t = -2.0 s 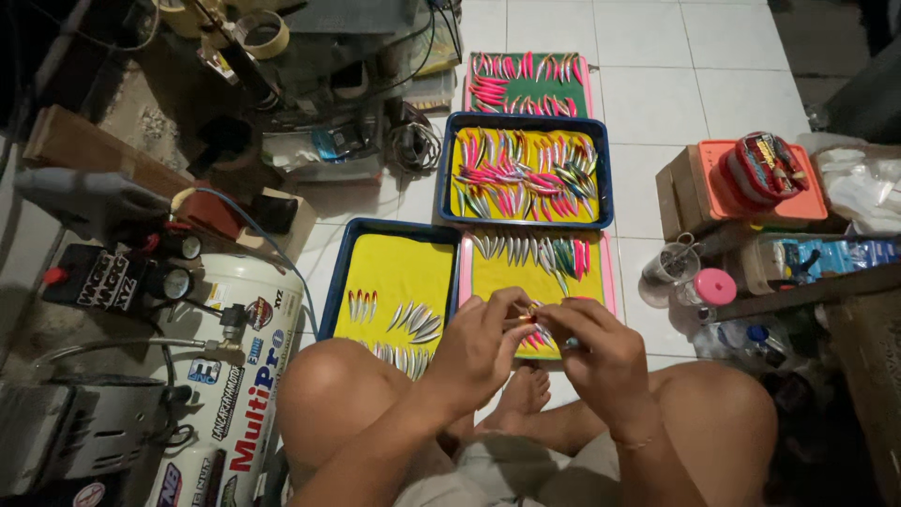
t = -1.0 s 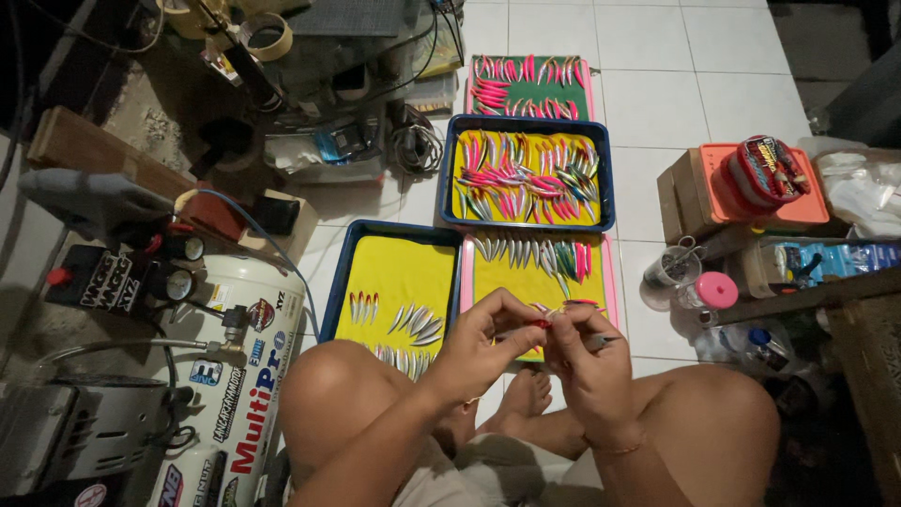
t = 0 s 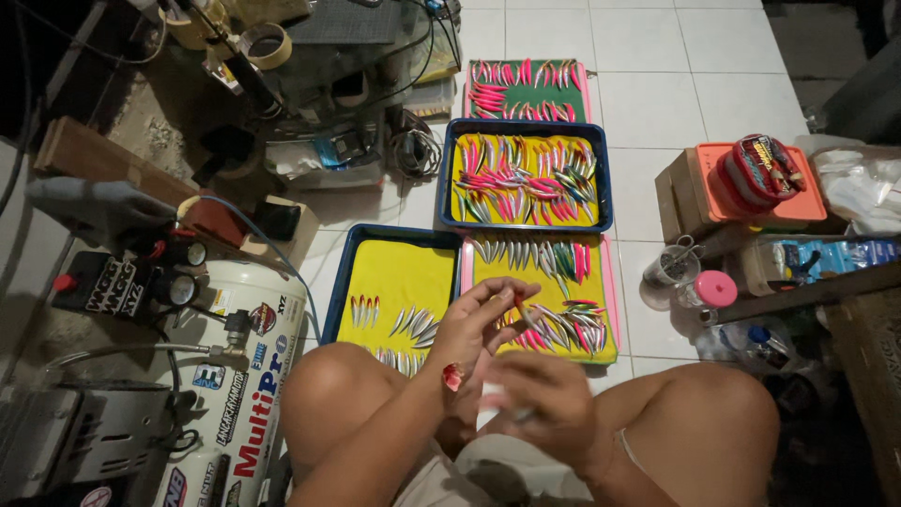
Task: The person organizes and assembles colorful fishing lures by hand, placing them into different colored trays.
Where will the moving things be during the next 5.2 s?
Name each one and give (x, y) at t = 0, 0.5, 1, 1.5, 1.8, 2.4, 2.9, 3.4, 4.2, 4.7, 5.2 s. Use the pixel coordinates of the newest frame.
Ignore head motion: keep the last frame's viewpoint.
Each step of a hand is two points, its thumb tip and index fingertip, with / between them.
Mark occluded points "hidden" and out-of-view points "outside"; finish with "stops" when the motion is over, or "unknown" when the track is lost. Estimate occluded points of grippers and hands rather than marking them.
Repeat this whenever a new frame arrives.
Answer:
red-headed silver fishing lure: (524, 313) (536, 320) (540, 324) (533, 329) (536, 331) (540, 332) (542, 331) (533, 332) (534, 324) (541, 321) (532, 319)
small metal craft knife: (522, 414) (559, 363) (567, 372) (571, 379) (570, 381) (562, 388) (565, 388) (577, 378) (561, 377) (567, 372) (592, 349)
left hand: (512, 294)/(519, 290) (515, 303)/(531, 302) (522, 313)/(531, 306) (513, 309)/(519, 308) (480, 286)/(486, 313) (520, 314)/(530, 310) (493, 300)/(495, 307) (518, 321)/(515, 312) (519, 311)/(529, 309) (453, 272)/(462, 286) (524, 316)/(522, 312)
right hand: (488, 393)/(485, 364) (536, 335)/(533, 309) (540, 340)/(534, 316) (533, 347)/(522, 327) (533, 349)/(533, 325) (536, 348)/(536, 319) (541, 349)/(537, 321) (535, 350)/(526, 327) (538, 342)/(536, 320) (545, 340)/(535, 312) (543, 332)/(522, 319)

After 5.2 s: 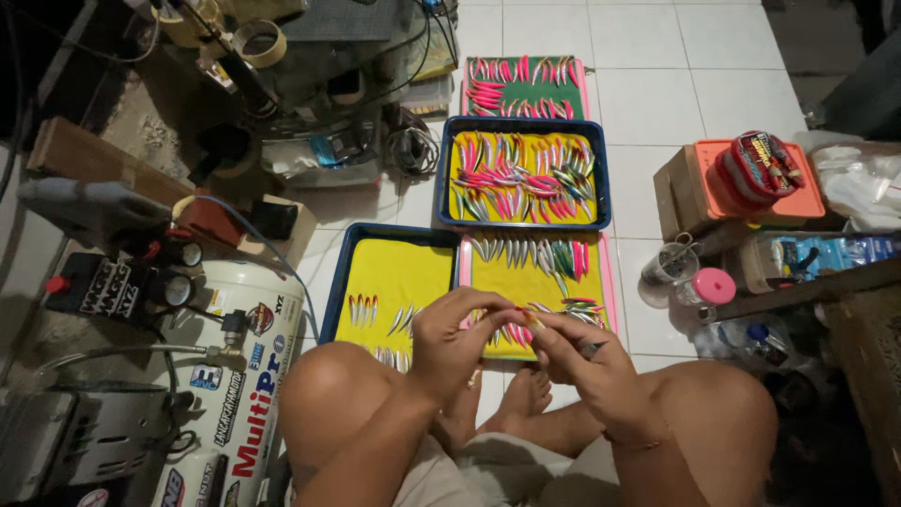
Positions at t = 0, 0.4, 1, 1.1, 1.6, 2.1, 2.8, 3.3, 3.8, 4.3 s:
red-headed silver fishing lure: (529, 318) (542, 308) (274, 208) (301, 214) (382, 305) stops
green and silver fishing lure: (560, 284) (560, 284) (560, 284) (560, 284) (560, 284) (557, 280) (540, 225) (561, 295) (540, 308) (535, 315)
small metal craft knife: (590, 348) (595, 342) (613, 298) (621, 288) (579, 278) (568, 284) (579, 246) (615, 361) (602, 358) (582, 359)
left hand: (521, 316)/(519, 312) (455, 272)/(461, 276) (277, 217)/(295, 197) (300, 230)/(308, 222) (379, 314)/(379, 318) (378, 317)/(374, 328) (329, 241)/(320, 253) (561, 303)/(566, 286) (530, 321)/(540, 304) (529, 330)/(535, 314)
right hand: (540, 331)/(519, 318) (548, 318)/(539, 331) (585, 277)/(584, 269) (597, 269)/(589, 269) (564, 277)/(564, 280) (558, 290)/(563, 287) (545, 239)/(559, 235) (553, 331)/(570, 318) (574, 323)/(561, 305) (549, 328)/(546, 304)

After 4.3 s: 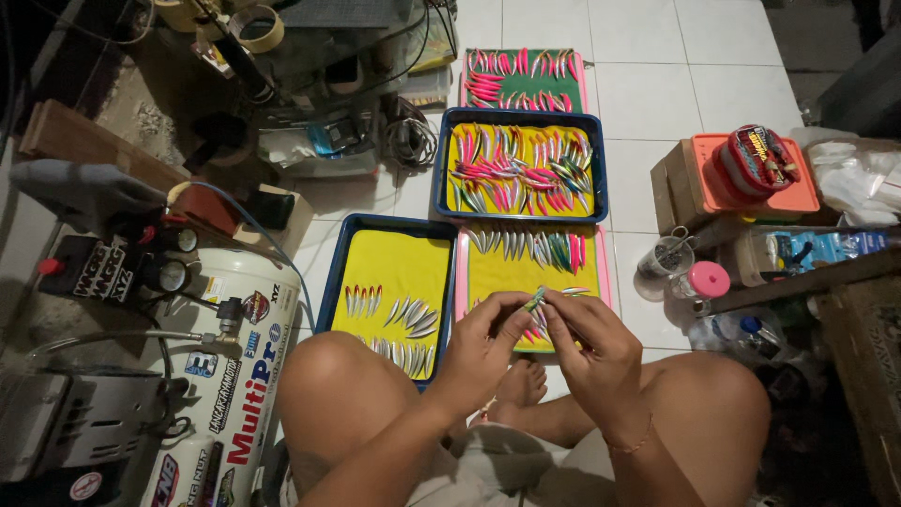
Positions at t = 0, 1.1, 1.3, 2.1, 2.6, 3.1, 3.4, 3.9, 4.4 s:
green and silver fishing lure: (534, 301) (520, 304) (524, 313) (522, 311) (495, 293) (499, 293) (483, 281) (485, 285) (488, 287)
small metal craft knife: (580, 345) hidden hidden (553, 334) (540, 338) (554, 333) hidden hidden hidden
left hand: (527, 317)/(534, 301) (510, 315)/(514, 304) (515, 323)/(518, 327) (523, 320)/(519, 313) (519, 301)/(516, 312) (513, 306)/(525, 309) (498, 290)/(506, 285) (502, 298)/(507, 290) (507, 304)/(511, 293)
right hand: (547, 314)/(544, 291) (546, 313)/(537, 296) (555, 312)/(543, 292) (535, 327)/(533, 315) (522, 326)/(529, 322) (528, 330)/(526, 328) (542, 319)/(541, 291) (533, 324)/(525, 299) (537, 326)/(524, 304)

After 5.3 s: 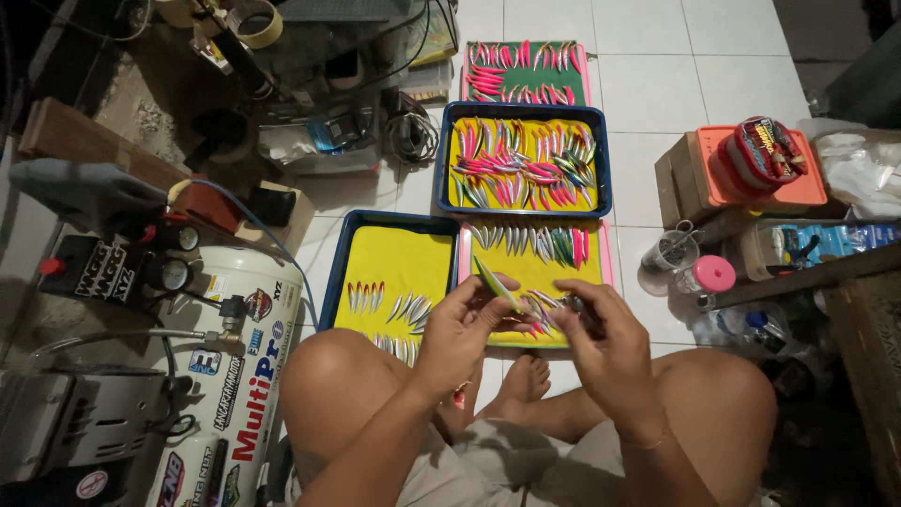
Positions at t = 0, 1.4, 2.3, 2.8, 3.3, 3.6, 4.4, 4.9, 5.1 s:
green and silver fishing lure: (496, 286) (505, 299) (525, 319) (527, 322) (515, 327) (518, 329) (521, 313) (524, 315) (535, 312)
small metal craft knife: (576, 304) (560, 333) (587, 307) (638, 294) (617, 304) (604, 309) (603, 306) (617, 305) (581, 337)
left hand: (509, 300)/(517, 287) (526, 308)/(519, 285) (527, 311)/(537, 302) (532, 319)/(548, 305) (526, 329)/(529, 320) (533, 329)/(544, 322) (524, 321)/(518, 319) (532, 326)/(527, 322) (533, 322)/(525, 322)
right hand: (559, 309)/(556, 287) (524, 323)/(523, 315) (552, 297)/(546, 304) (604, 281)/(597, 287) (543, 318)/(535, 316) (570, 296)/(567, 306) (569, 297)/(565, 311) (580, 293)/(578, 308) (548, 312)/(553, 310)

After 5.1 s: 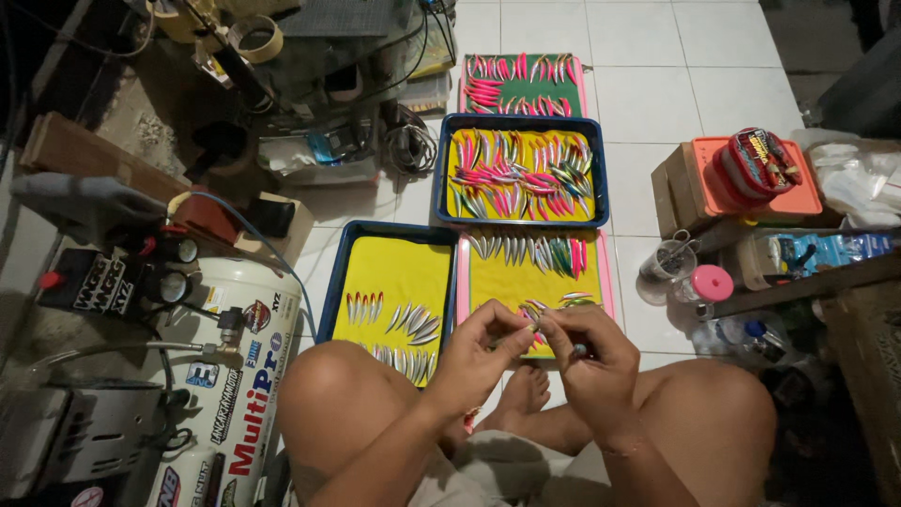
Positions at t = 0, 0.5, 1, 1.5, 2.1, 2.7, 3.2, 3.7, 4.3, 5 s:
green and silver fishing lure: (532, 324) (517, 318) (510, 316) (517, 332) (523, 337) (519, 343) stops
small metal craft knife: (579, 349) (598, 343) (497, 423) (546, 375) (585, 373) (550, 402) (539, 400) (535, 398) (549, 393) (542, 395)
left hand: (530, 334)/(523, 333) (517, 320)/(535, 314) (502, 306)/(510, 305) (500, 324)/(520, 319) (515, 332)/(508, 314) (501, 330)/(502, 318) (466, 308)/(476, 328) (485, 318)/(497, 329) (495, 320)/(509, 325) (491, 321)/(497, 313)
right hand: (545, 324)/(550, 322) (559, 324)/(555, 330) (483, 398)/(472, 377) (527, 348)/(524, 324) (535, 348)/(521, 351) (520, 366)/(522, 337) (515, 365)/(521, 338) (514, 365)/(515, 337) (521, 363)/(521, 334) (523, 358)/(524, 333)

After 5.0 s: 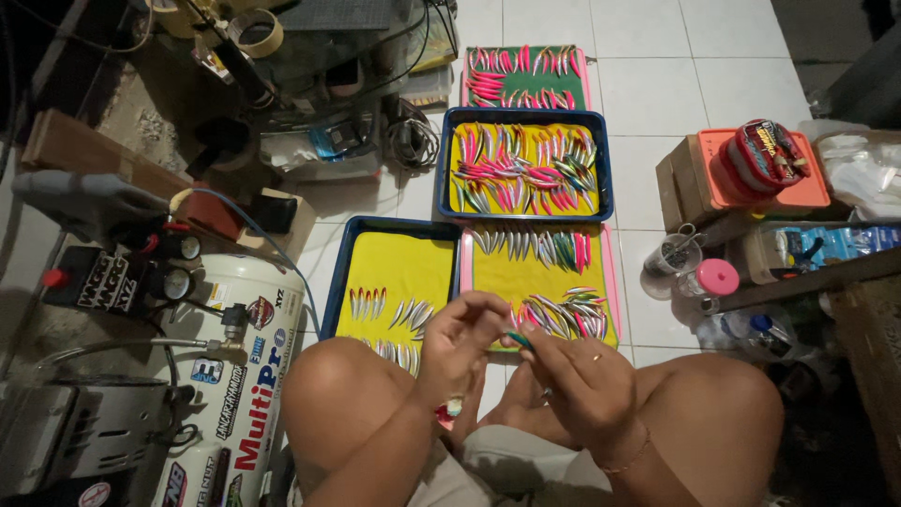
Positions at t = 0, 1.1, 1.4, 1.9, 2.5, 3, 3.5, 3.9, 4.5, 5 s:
green and silver fishing lure: (520, 341) (519, 337) (529, 306) (367, 268) (373, 283) (350, 280) (363, 273) stops
olive green fishing lure: hidden hidden hidden hidden hidden (568, 244) (574, 253) (550, 222) (507, 243) (540, 324)
small metal craft knife: (548, 393) (580, 356) (578, 343) (610, 291) (591, 259) (575, 256) (589, 264) (586, 270) (575, 292) (598, 338)
left hand: (496, 318)/(502, 310) (500, 319)/(499, 324) (449, 289)/(456, 300) (350, 260)/(375, 259) (374, 283)/(375, 279) (357, 291)/(356, 291) (359, 289)/(359, 292) (370, 262)/(357, 261) (523, 249)/(526, 230) (532, 320)/(538, 346)
right hand: (529, 355)/(529, 330) (534, 339)/(510, 342) (541, 323)/(528, 313) (574, 272)/(574, 271) (576, 257)/(581, 251) (563, 254)/(573, 251) (581, 261)/(584, 263) (552, 234)/(557, 237) (508, 285)/(524, 268) (542, 316)/(541, 308)

